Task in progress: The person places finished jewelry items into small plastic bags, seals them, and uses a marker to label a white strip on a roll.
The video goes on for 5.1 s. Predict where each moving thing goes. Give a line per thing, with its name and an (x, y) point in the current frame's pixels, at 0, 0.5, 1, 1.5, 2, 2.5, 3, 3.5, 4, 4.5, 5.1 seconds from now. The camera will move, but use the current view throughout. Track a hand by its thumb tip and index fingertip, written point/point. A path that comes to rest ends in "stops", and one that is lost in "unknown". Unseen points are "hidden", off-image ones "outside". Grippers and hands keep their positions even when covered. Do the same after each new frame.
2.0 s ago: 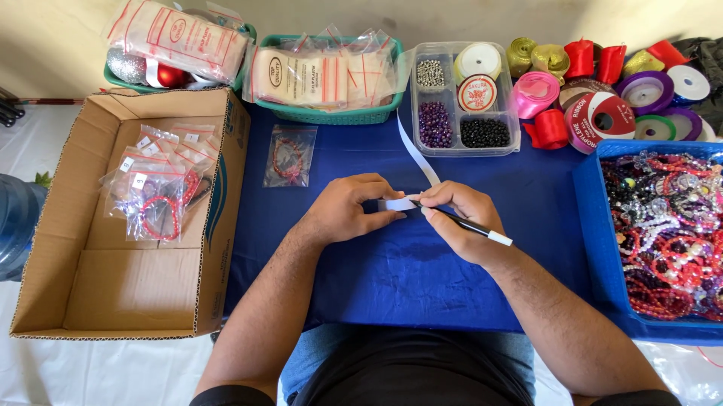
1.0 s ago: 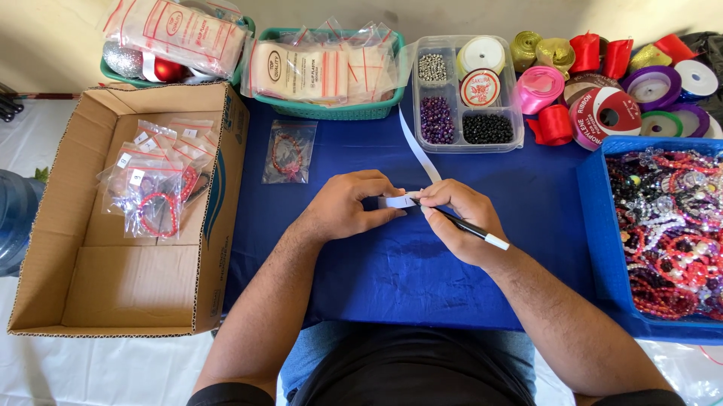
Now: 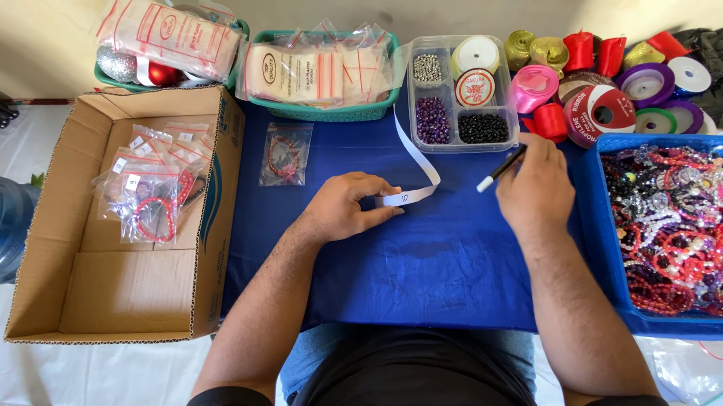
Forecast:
white label roll: (390, 197) (390, 198) (402, 187) (402, 186) (396, 181) (386, 175) stops
small white label sticker: (404, 197) (406, 197) (413, 193) (416, 190) (415, 193) (427, 181) (428, 183) (412, 214) (405, 210) (408, 208) (401, 201)
bagged red bead bracelet: (286, 156) (286, 156) (286, 156) (286, 156) (286, 156) (286, 156) (291, 136) (374, 224) (386, 230) (388, 233) (389, 226)
left hand: (397, 214)/(396, 194) (398, 215)/(396, 194) (398, 212)/(403, 189) (402, 209)/(401, 188) (398, 204)/(394, 182) (398, 209)/(391, 180) (312, 146)/(300, 143) (381, 193)/(391, 199) (393, 213)/(403, 212) (398, 219)/(404, 215) (390, 209)/(394, 211)
right hand: (511, 158)/(523, 138) (480, 166)/(485, 159) (409, 200)/(422, 184) (410, 198)/(423, 186) (419, 197)/(426, 189) (432, 186)/(440, 182) (432, 185)/(444, 185) (420, 215)/(429, 210) (419, 213)/(419, 210) (415, 209)/(430, 200) (436, 196)/(442, 185)

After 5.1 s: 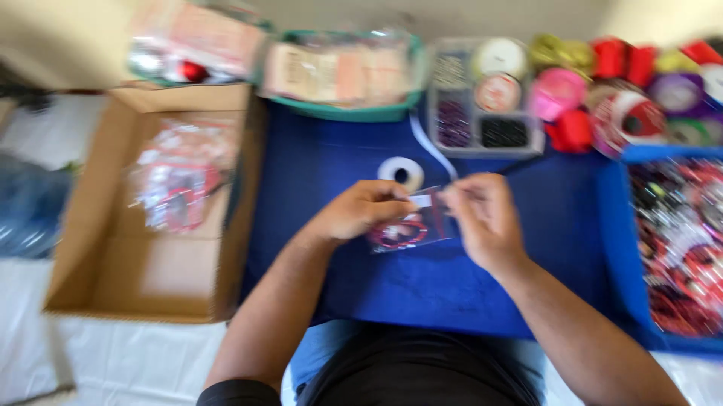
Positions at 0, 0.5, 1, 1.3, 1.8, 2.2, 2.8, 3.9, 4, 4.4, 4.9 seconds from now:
black marker with white end: (517, 166) (517, 166) (517, 166) (517, 166) (517, 166) (517, 166) (515, 166) (427, 176) (426, 179) (421, 182) (425, 174)
white marker cap: hidden hidden hidden hidden hidden hidden hidden hidden hidden (539, 155) (522, 148)
white label roll: (401, 175) (401, 175) (401, 175) (401, 175) (408, 175) (403, 178) (417, 135) stops
small white label sticker: (420, 201) (196, 102) hidden hidden hidden hidden hidden hidden hidden hidden hidden
bagged red bead bracelet: (407, 224) (212, 146) (169, 182) stops
left hand: (408, 208)/(412, 210) (188, 120)/(204, 117) (169, 153)/(136, 129) (271, 94)/(252, 69) (404, 211)/(407, 176) (408, 205)/(396, 185) (439, 152)/(418, 131) (393, 183)/(394, 174) stops
right hand: (457, 197)/(463, 186) (459, 193)/(467, 182) (452, 190)/(460, 183) (448, 194)/(456, 189) (451, 195)/(455, 189) (433, 203)/(441, 162) (541, 159)/(553, 150) (539, 157)/(548, 134) (534, 156)/(545, 136) (529, 161)/(549, 160) (530, 152)/(529, 140)

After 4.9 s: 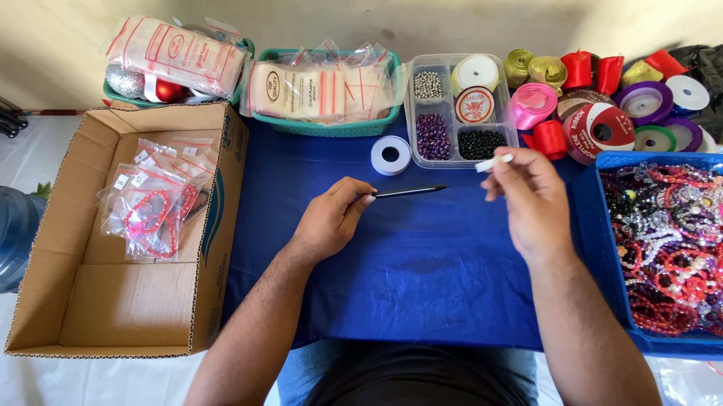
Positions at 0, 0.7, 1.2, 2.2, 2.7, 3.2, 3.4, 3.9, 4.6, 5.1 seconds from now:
black marker with white end: (403, 192) (404, 188) (407, 198) (563, 140) (517, 167) (521, 176) stops
white marker cap: (494, 162) (457, 181) (458, 186) (602, 102) hidden hidden hidden hidden hidden hidden
black bead bracelet: hidden hidden hidden hidden hidden hidden hidden hidden (459, 210) (403, 224)
left hand: (368, 199)/(371, 191) (367, 197)/(367, 191) (374, 205)/(373, 201) (388, 207)/(382, 198) (385, 212)/(381, 206) (381, 209)/(376, 203) (379, 207)/(374, 202) (381, 203)/(374, 197) (392, 217)/(388, 202) (388, 215)/(382, 203)
right hand: (502, 166)/(500, 155) (467, 188)/(464, 177) (461, 189)/(451, 189) (559, 146)/(555, 135) (508, 172)/(527, 161) (525, 191)/(547, 169) (613, 198)/(622, 180) (700, 217)/(691, 203) (462, 203)/(461, 192) (400, 216)/(404, 209)

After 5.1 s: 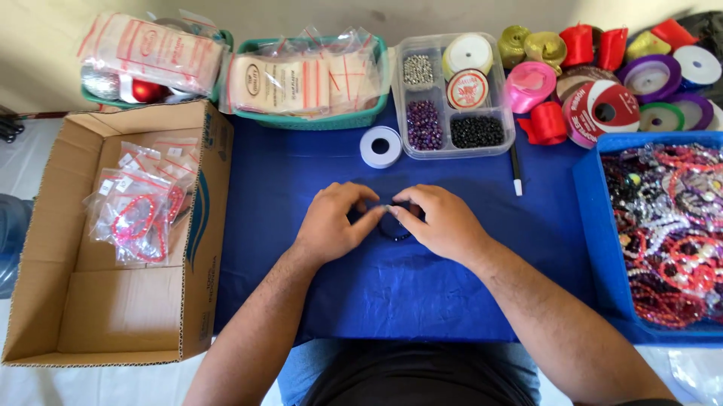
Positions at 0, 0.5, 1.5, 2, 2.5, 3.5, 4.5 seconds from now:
small clear zip bag: hidden hidden hidden hidden (351, 80) (384, 232) (380, 230)
left hand: (380, 214)/(374, 202) (346, 100)/(337, 83) (358, 89)/(345, 85) (386, 109)/(373, 95) (360, 77)/(360, 72) (398, 221)/(397, 206) (392, 210)/(380, 211)
right hand: (393, 214)/(398, 206) (391, 221)/(399, 207) (388, 224)/(399, 206) (389, 226)/(399, 208) (389, 227)/(399, 206) (405, 209)/(407, 212) (408, 204)/(405, 207)

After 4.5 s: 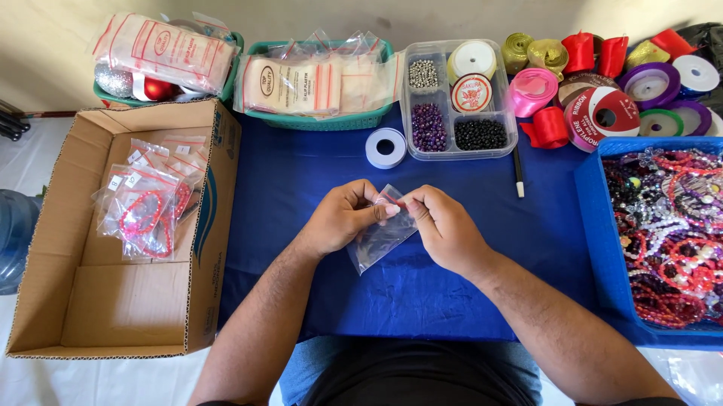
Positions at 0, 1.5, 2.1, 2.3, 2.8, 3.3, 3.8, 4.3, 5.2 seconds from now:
black bead bracelet: hidden hidden hidden (402, 227) (415, 206) (411, 200) (386, 221) (382, 228) (402, 240)
small clear zip bag: (380, 230) (383, 236) (387, 212) (374, 211) (372, 212) (382, 216) (385, 230) (386, 219) (403, 221)
left hand: (392, 210)/(380, 211) (394, 222)/(395, 206) (400, 234)/(389, 186) (393, 215)/(379, 183) (392, 213)/(374, 179) (398, 227)/(387, 187) (402, 231)/(399, 203) (394, 216)/(390, 193) (385, 201)/(389, 198)
right hand: (408, 204)/(405, 207) (410, 213)/(407, 214) (404, 218)/(393, 214) (415, 209)/(413, 190) (413, 217)/(418, 198) (425, 203)/(418, 176) (416, 218)/(409, 203) (412, 219)/(414, 192) (427, 192)/(426, 196)

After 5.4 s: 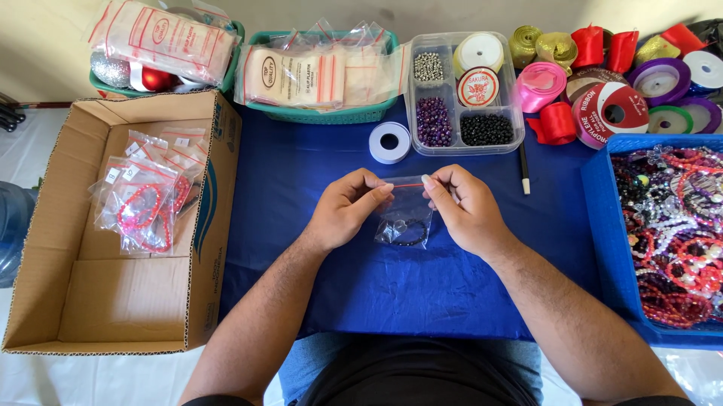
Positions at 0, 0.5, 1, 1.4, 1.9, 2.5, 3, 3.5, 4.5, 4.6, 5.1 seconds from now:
black bead bracelet: (403, 232) (406, 233) (405, 241) (415, 240) (412, 243) (398, 237) (394, 236) (367, 230) (250, 170) stops
small clear zip bag: (403, 213) (404, 214) (404, 220) (416, 220) (411, 224) (399, 215) (396, 214) (365, 208) (249, 158) stops
left hand: (385, 190)/(384, 193) (383, 190)/(385, 193) (389, 196)/(391, 200) (391, 195)/(406, 194) (390, 196)/(403, 198) (379, 185)/(389, 191) (376, 183)/(386, 187) (364, 182)/(344, 147) (384, 231)/(369, 199) (384, 227)/(368, 195) (376, 179)/(371, 176)
right hand: (428, 185)/(428, 189) (424, 193)/(425, 193) (420, 195)/(419, 196) (418, 199)/(424, 196) (410, 201)/(408, 200) (417, 191)/(415, 195) (421, 188)/(415, 182) (378, 242)/(367, 209) (258, 182)/(257, 147) (271, 185)/(266, 148) (433, 221)/(435, 184)

